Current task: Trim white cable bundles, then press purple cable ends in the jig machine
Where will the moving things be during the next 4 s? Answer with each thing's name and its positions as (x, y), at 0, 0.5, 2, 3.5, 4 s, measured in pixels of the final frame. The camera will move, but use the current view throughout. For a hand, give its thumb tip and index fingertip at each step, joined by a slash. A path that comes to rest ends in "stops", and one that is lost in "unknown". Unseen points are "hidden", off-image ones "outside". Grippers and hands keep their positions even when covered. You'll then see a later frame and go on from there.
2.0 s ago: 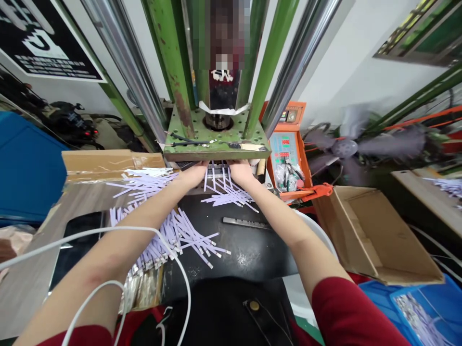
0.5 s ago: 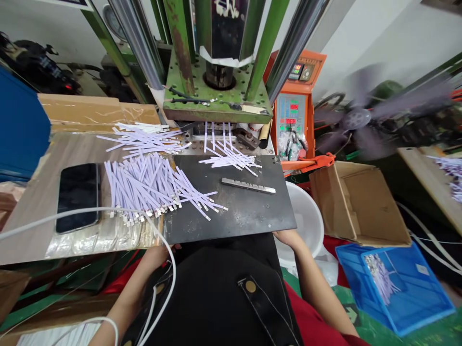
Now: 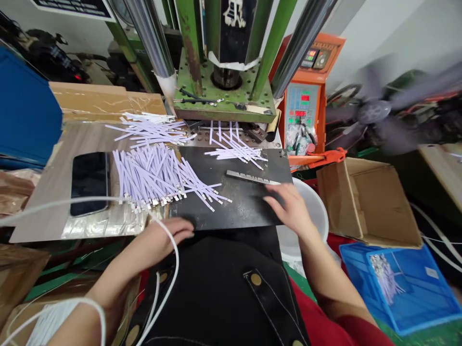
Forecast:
slotted metal jig bar: (253, 178) (229, 213) (239, 210) (222, 213) (212, 215)
bunch of three purple flat cables: hidden hidden (232, 232) (224, 242) (228, 240)
left hand: (192, 229)/(195, 233) (169, 195)/(168, 193) (228, 215)/(230, 219) (210, 218)/(209, 224) (193, 199)/(198, 196)
right hand: (263, 199)/(260, 191) (243, 215)/(241, 211) (246, 210)/(244, 207) (235, 215)/(233, 221) (242, 214)/(232, 211)

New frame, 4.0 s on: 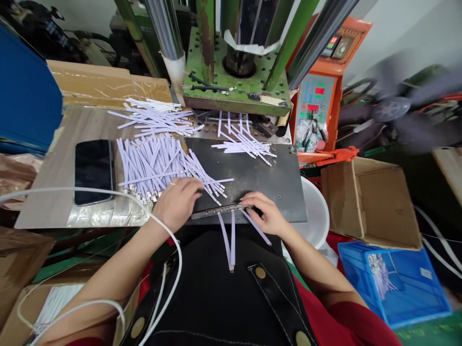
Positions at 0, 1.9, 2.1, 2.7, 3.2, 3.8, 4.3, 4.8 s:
slotted metal jig bar: (218, 210) (223, 209) (223, 209) (223, 209) (223, 209) (229, 196) (229, 117) (229, 115)
slotted metal jig bar: hidden hidden (238, 111) (261, 183) (265, 184) (260, 184) stops
bunch of purple flat cables: (234, 124) hidden (232, 132) (300, 124) hidden hidden hidden hidden
bunch of three purple flat cables: (235, 235) (233, 233) (233, 233) (233, 233) (233, 233) (236, 212) (235, 120) (232, 127)

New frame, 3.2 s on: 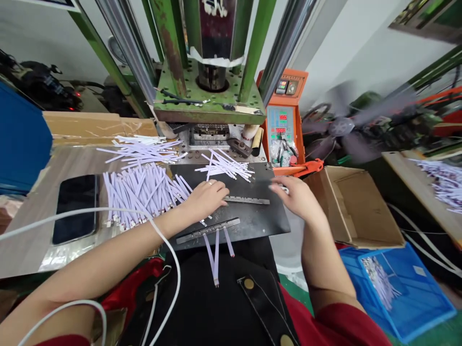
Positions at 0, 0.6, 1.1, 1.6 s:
slotted metal jig bar: (208, 231) (214, 216) (209, 144) (209, 142)
bunch of three purple flat cables: (217, 253) (219, 231) (213, 148) (212, 153)
left hand: (223, 199)/(222, 194) (188, 222)/(187, 220) unknown
right hand: (263, 187)/(263, 184) (236, 210)/(231, 205) (224, 126)/(223, 118) (215, 133)/(216, 128)

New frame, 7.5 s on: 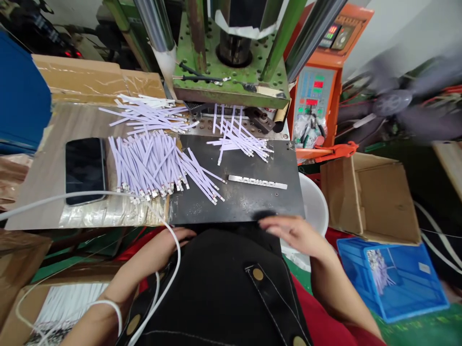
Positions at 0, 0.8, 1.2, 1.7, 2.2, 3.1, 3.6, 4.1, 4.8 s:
slotted metal jig bar: (258, 182) (258, 182) (236, 208) (233, 207) (235, 206) (231, 206) (231, 206) (224, 208) (224, 208)
bunch of four purple flat cables: hidden hidden (250, 180) (251, 204) (234, 239) (239, 237) stops
right hand: (266, 225)/(258, 221) (219, 197)/(218, 188) (269, 197)/(266, 199) (250, 209)/(247, 214) (246, 204)/(247, 206) (253, 199)/(253, 202) (248, 210)/(244, 217) (210, 190)/(212, 178) (221, 190)/(213, 178)

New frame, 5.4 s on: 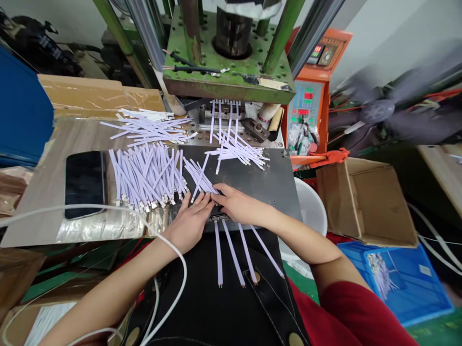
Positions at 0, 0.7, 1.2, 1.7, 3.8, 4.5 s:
slotted metal jig bar: (226, 102) hidden hidden (258, 187) (254, 185) (254, 185)
slotted metal jig bar: (222, 217) (222, 217) (222, 217) (222, 217) (226, 117) (227, 115)
bunch of three purple flat cables: (224, 123) (242, 159) (255, 186) (338, 155) hidden hidden
bunch of four purple flat cables: (241, 253) (241, 253) (241, 253) (241, 253) (227, 141) (226, 144)

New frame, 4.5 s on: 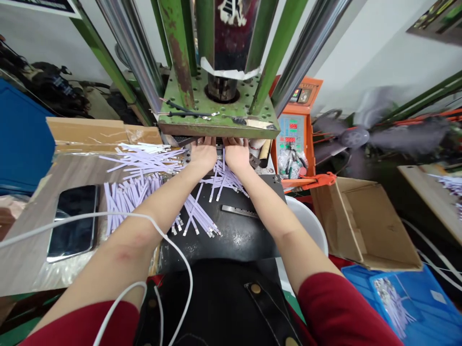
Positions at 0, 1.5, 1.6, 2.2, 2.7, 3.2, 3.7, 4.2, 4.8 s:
bunch of four purple flat cables: (220, 171) (219, 162) stops
small handful of purple flat cables: hidden (193, 209) (193, 209) (194, 202) (190, 195) (235, 195) (243, 220) (239, 214) (243, 224)
small handful of purple flat cables: hidden (207, 214) (207, 214) (210, 208) (277, 245) (274, 198) (265, 238) (278, 232) (310, 229)
left hand: (212, 148)/(214, 136) (173, 273)/(180, 259) unknown

